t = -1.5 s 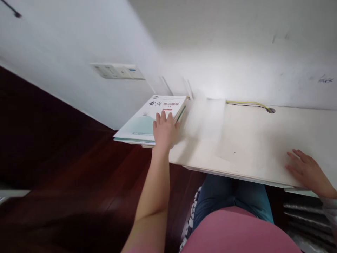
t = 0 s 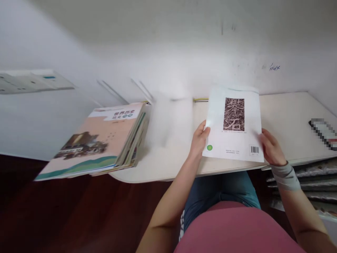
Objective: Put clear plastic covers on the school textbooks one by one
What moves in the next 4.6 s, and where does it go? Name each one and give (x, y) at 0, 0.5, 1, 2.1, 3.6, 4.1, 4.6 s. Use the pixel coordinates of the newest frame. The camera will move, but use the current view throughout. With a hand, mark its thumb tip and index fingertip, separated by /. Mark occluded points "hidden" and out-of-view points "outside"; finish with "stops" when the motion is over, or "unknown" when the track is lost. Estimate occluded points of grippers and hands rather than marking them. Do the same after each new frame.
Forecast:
white and green calligraphy textbook: (233, 125) (219, 131) (218, 134) (203, 139) (201, 135) (201, 135) (208, 128)
clear plastic book cover: hidden hidden hidden (221, 128) (223, 135) hidden hidden
left hand: (211, 127)/(211, 120) (200, 134)/(202, 128) (197, 139)/(196, 130) unknown
right hand: (263, 134)/(253, 130) (237, 137)/(235, 131) (237, 138)/(234, 132) (222, 139)/(221, 135) (198, 165)/(194, 155) (198, 160)/(197, 158) (232, 143)/(228, 144)

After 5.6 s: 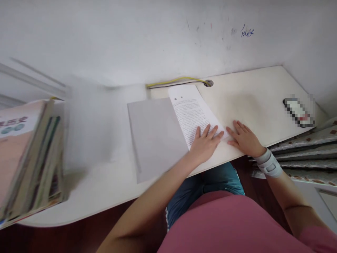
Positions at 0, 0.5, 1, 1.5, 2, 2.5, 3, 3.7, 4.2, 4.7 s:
white and green calligraphy textbook: (178, 130) (184, 128) (187, 130) (187, 129) (190, 129) (190, 129) (192, 128) (197, 128) stops
clear plastic book cover: (216, 119) (221, 118) (224, 120) (224, 120) (228, 120) (230, 119) (232, 119) (236, 118) (238, 117) (241, 114)
left hand: (218, 141)/(223, 133) (223, 141)/(229, 132) (231, 151)/(231, 139) (222, 135)/(218, 117) (226, 132)/(221, 114) (226, 134)/(215, 115) (227, 137)/(220, 118) (230, 137)/(225, 117) (201, 117)/(196, 105) (152, 132)/(142, 122)
right hand: (228, 142)/(227, 128) (232, 140)/(230, 123) (229, 141)/(228, 127) (234, 133)/(236, 122) (237, 136)/(238, 122) (237, 135)/(239, 116) unknown

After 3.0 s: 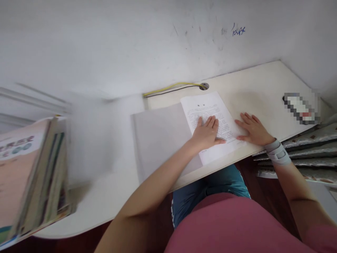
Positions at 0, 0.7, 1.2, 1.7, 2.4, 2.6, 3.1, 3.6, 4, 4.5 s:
white and green calligraphy textbook: (190, 134) (195, 133) (195, 133) (195, 133) (195, 129) stops
clear plastic book cover: (230, 121) (233, 121) (235, 120) (237, 117) stops
left hand: (226, 141)/(218, 121) (228, 140)/(223, 119) (197, 122)/(192, 110) (151, 140)/(141, 131) (147, 141)/(140, 133) (147, 141)/(138, 134) (145, 143)/(138, 135) (146, 142)/(141, 135) (146, 142)/(144, 137) (149, 139)/(147, 142)

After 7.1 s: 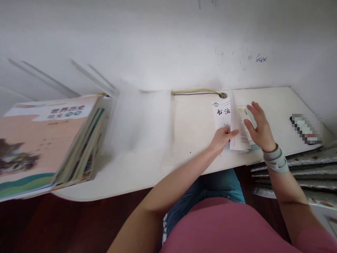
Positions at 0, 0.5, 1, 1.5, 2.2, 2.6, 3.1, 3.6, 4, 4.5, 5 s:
white and green calligraphy textbook: (238, 125) (230, 126) (226, 126) (228, 126) (227, 127) (225, 129) stops
clear plastic book cover: (212, 128) (198, 131) (190, 133) (189, 133) (186, 132) (187, 135) (184, 135) (187, 136) (186, 136) (186, 138) (183, 136)
left hand: (239, 129)/(232, 136) (204, 133)/(206, 127) (192, 141)/(187, 129) (186, 138)/(181, 128) (190, 156)/(189, 141) (189, 154)/(188, 139) (190, 159)/(193, 147) (194, 133)/(188, 120) (184, 127)/(188, 125) (183, 125)/(184, 117) (184, 127)/(187, 126)
right hand: (245, 121)/(245, 104) (217, 150)/(211, 133) (206, 148)/(203, 136) (204, 149)/(201, 138) (196, 155)/(200, 138) (194, 159)/(196, 143) (197, 146)/(194, 137) (195, 138)/(197, 123) (195, 138)/(197, 123) (194, 140)/(195, 125) (191, 133)/(192, 121)

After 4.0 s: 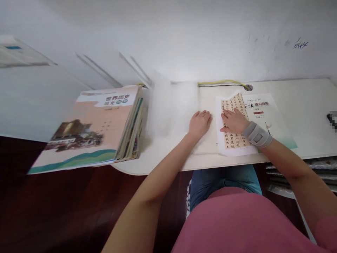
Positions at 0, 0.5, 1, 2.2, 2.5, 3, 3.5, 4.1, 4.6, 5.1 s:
clear plastic book cover: (212, 126) (212, 128) (209, 126) (211, 128) (211, 130) (213, 130) (221, 132) (218, 131) (218, 130) (223, 130)
left hand: (210, 118)/(212, 116) (210, 115)/(210, 108) (210, 117)/(212, 117) (208, 115)/(209, 112) (206, 111)/(206, 108) (207, 100)/(209, 102) (217, 126)/(216, 117) (207, 145)/(207, 136) stops
right hand: (220, 128)/(221, 114) (218, 131)/(220, 116) (216, 124)/(216, 112) (217, 133)/(217, 118) (217, 135)/(218, 121) (213, 129)/(214, 113) (217, 126)/(215, 115) (225, 169)/(214, 150) (223, 171)/(208, 156) (231, 151)/(221, 135)

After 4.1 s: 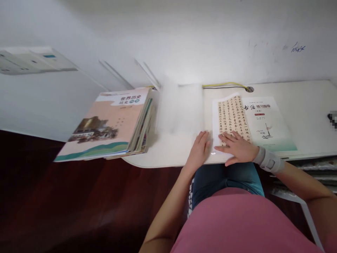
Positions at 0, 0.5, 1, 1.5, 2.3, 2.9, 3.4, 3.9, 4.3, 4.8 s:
white and green calligraphy textbook: (250, 124) (249, 125) (249, 125) (246, 125) (243, 125) (245, 124) (243, 126) (241, 126) stops
clear plastic book cover: (220, 129) (220, 128) (225, 128) (237, 126) (235, 126) (237, 125) (235, 127) (234, 127) (235, 126) (237, 127)
left hand: (210, 142)/(209, 133) (209, 143)/(211, 135) (210, 144)/(211, 135) (243, 155)/(250, 142) (236, 155)/(242, 147) (240, 134)/(230, 120) (232, 137)/(222, 124) (238, 134)/(230, 121) (226, 131)/(220, 118) (191, 127)/(188, 118)
right hand: (227, 165)/(216, 147) (225, 167)/(211, 152) (233, 147)/(223, 132) (233, 108)/(236, 95) (229, 115)/(228, 104) (236, 103)/(236, 97) (231, 109)/(233, 102) (230, 112)/(230, 105) (225, 118)/(228, 107) (222, 164)/(221, 140)

